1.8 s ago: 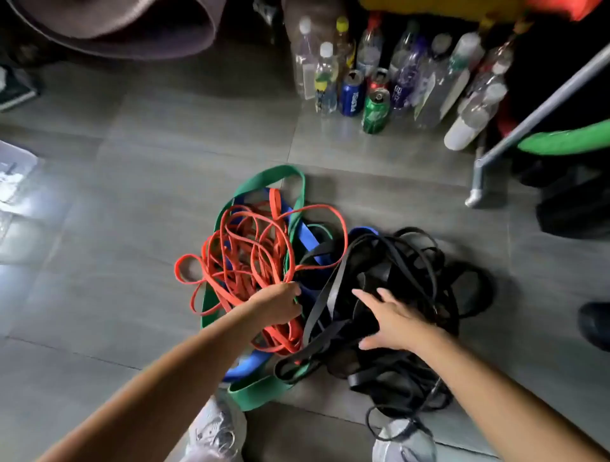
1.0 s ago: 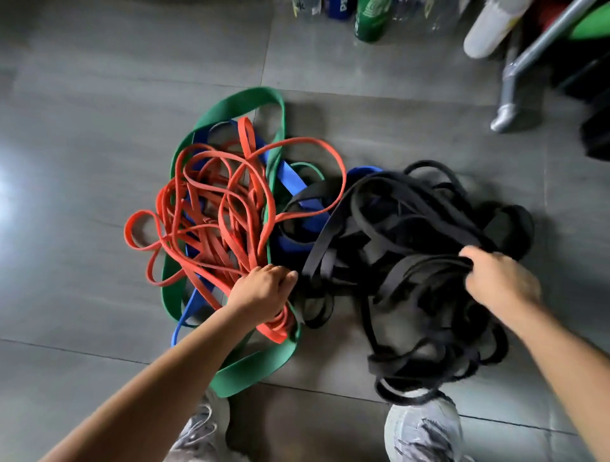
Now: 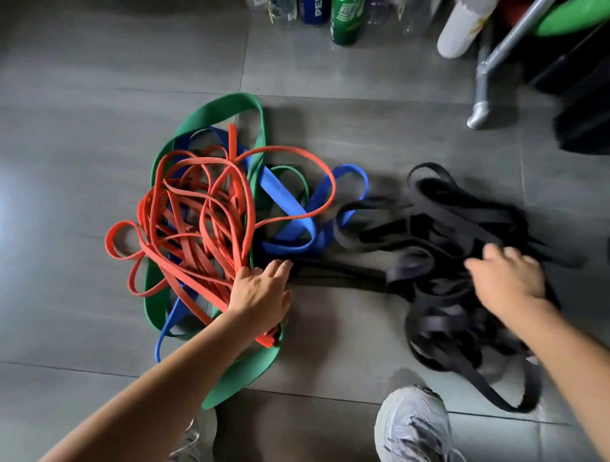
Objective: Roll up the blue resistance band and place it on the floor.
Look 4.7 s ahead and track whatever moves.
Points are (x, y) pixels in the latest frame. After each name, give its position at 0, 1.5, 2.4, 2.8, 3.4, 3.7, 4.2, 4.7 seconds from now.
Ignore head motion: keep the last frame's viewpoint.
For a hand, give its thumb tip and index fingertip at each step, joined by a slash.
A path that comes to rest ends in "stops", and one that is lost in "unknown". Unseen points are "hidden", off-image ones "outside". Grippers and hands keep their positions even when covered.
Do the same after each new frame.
bunch of red resistance bands: (198, 227) (198, 227) (198, 227) (198, 227) (204, 235) (204, 232) (211, 231) (167, 229)
bunch of black resistance bands: (457, 281) (484, 280) (505, 282) (446, 251) stops
left hand: (292, 289)/(290, 255) (312, 278)/(309, 253) (286, 279)/(285, 251) (277, 281)/(264, 232) (191, 257)/(171, 255) (180, 256)/(187, 248) (192, 257)/(209, 255) (156, 239)/(154, 229)
right hand: (476, 266)/(466, 263) (419, 283)/(427, 252) (440, 256)/(458, 233) (299, 270)/(302, 223) (228, 271)/(243, 239) (205, 287)/(241, 251) (219, 280)/(252, 244) (182, 270)/(181, 252)

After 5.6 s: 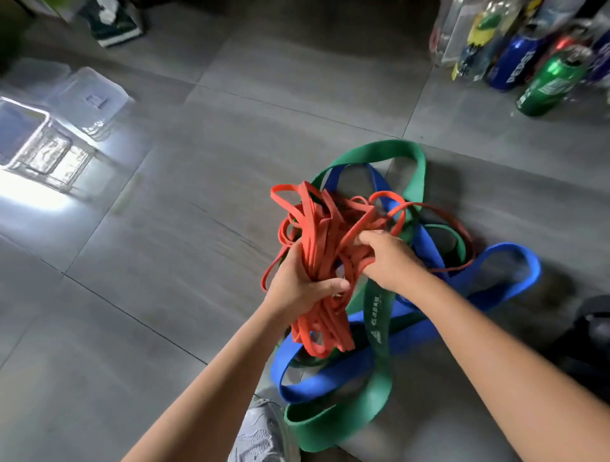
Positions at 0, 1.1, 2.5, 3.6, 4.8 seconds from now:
blue resistance band: (415, 310) (415, 310) (415, 310) (415, 310) outside
green resistance band: (367, 295) (367, 295) (367, 295) (323, 256) outside
bunch of red resistance bands: (326, 257) (313, 158) (208, 262) (173, 265) (173, 265)

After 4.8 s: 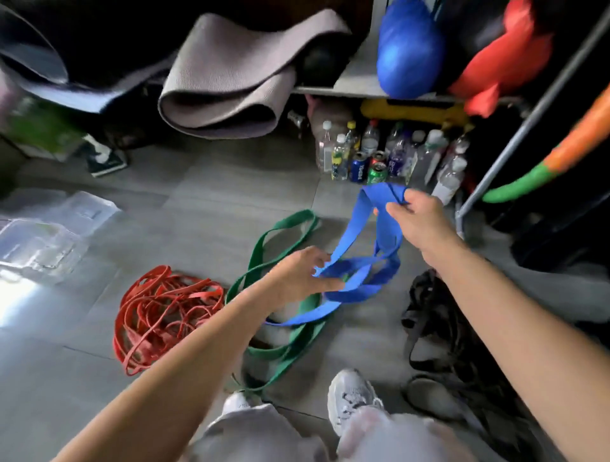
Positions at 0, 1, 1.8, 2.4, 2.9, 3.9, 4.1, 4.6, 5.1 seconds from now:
blue resistance band: (367, 252) (401, 229) (378, 266) (378, 266) (379, 274) (425, 259) (424, 260) (459, 299) (422, 316)
green resistance band: (276, 300) (276, 300) (287, 286) (276, 276) (272, 286) stops
bunch of black resistance bands: (457, 352) (457, 352) (457, 352) (476, 327) (468, 337) stops
left hand: (342, 288)/(329, 268) (367, 245)/(346, 220) (307, 343)/(315, 315) (255, 306)/(242, 285) (343, 341)/(350, 326) outside unknown
right hand: (390, 206)/(392, 208) (448, 147)/(461, 159) (405, 363)/(401, 343) (439, 328)/(438, 323) (368, 341)/(364, 331) (600, 159)/outside (578, 226)/outside (564, 355)/outside (463, 353)/(482, 305)

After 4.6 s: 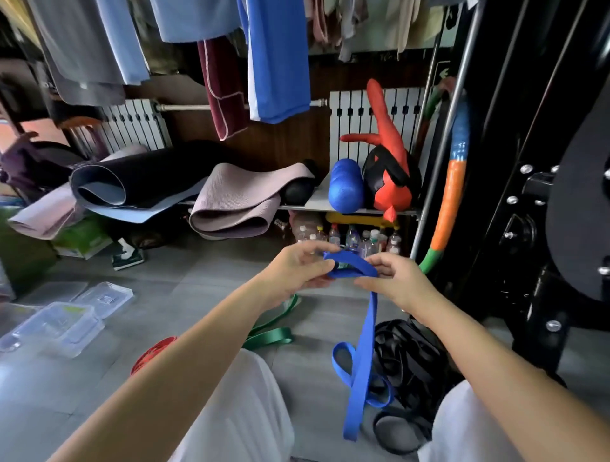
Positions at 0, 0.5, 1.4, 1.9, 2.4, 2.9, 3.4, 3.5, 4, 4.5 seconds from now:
blue resistance band: (360, 305) (351, 324) (349, 306) (347, 324) (341, 306) (338, 297) (340, 316) (339, 319) (334, 292) (334, 314)
left hand: (332, 263)/(338, 249) (348, 314)/(346, 295) (343, 290)/(341, 274) (342, 316)/(344, 302) (335, 299)/(336, 277) (331, 288)/(332, 270) (335, 312)/(337, 290) (334, 317)/(336, 295) (327, 287)/(331, 268) (328, 311)/(328, 295)
right hand: (352, 283)/(359, 264) (344, 306)/(345, 283) (345, 295)/(344, 280) (345, 318)/(343, 296) (336, 306)/(336, 287) (336, 307)/(338, 283) (335, 318)/(333, 302) (336, 323)/(332, 305) (335, 300)/(334, 275) (333, 314)/(330, 295)

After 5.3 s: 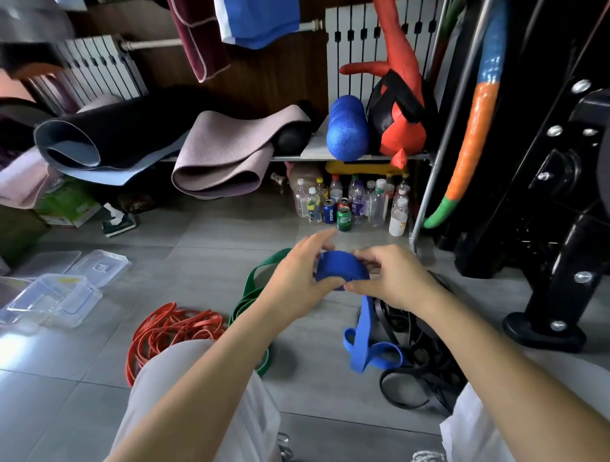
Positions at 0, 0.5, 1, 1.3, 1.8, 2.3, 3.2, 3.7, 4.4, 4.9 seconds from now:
blue resistance band: (344, 274) (340, 241) (345, 265) (343, 234) (336, 219) (322, 232) (318, 237) (326, 252) (334, 247) (338, 268)
left hand: (341, 279)/(339, 233) (328, 239)/(329, 219) (333, 257)/(345, 222) (330, 232)/(336, 202) (325, 225)/(315, 190) (312, 233)/(313, 194) (314, 241)/(318, 196) (324, 259)/(325, 212) (328, 250)/(319, 217) (331, 271)/(341, 232)
right hand: (342, 286)/(338, 261) (348, 257)/(352, 227) (339, 274)/(341, 248) (348, 246)/(353, 208) (341, 229)/(343, 206) (330, 244)/(331, 213) (335, 252)/(335, 223) (334, 262)/(336, 228) (345, 260)/(350, 225) (346, 274)/(349, 245)

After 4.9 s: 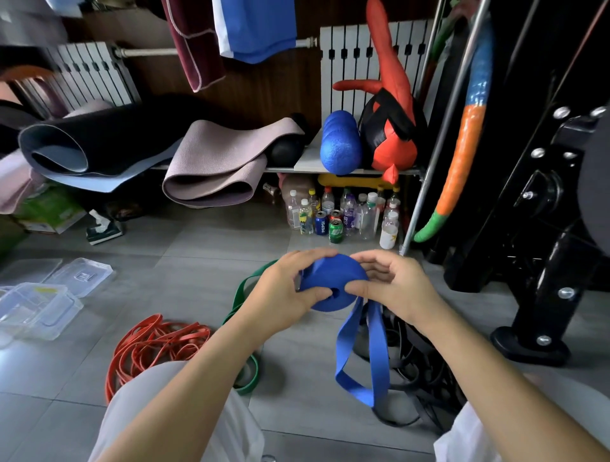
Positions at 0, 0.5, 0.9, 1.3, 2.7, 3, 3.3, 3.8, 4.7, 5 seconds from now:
blue resistance band: (335, 285) (341, 270) (349, 290) (339, 262) (329, 279) (332, 282) (334, 298) (332, 276) (338, 299) (332, 286)
left hand: (327, 287)/(339, 249) (337, 276)/(327, 239) (343, 291)/(356, 254) (334, 264)/(325, 228) (316, 277)/(324, 239) (325, 287)/(319, 254) (328, 302)/(341, 259) (333, 283)/(321, 243) (335, 308)/(345, 263) (326, 287)/(335, 245)
right hand: (342, 291)/(346, 261) (357, 279)/(354, 254) (354, 293)/(354, 263) (353, 278)/(358, 249) (346, 300)/(342, 271) (345, 299)/(348, 269) (343, 302)/(341, 275) (346, 290)/(351, 261) (348, 302)/(345, 273) (357, 307)/(358, 283)

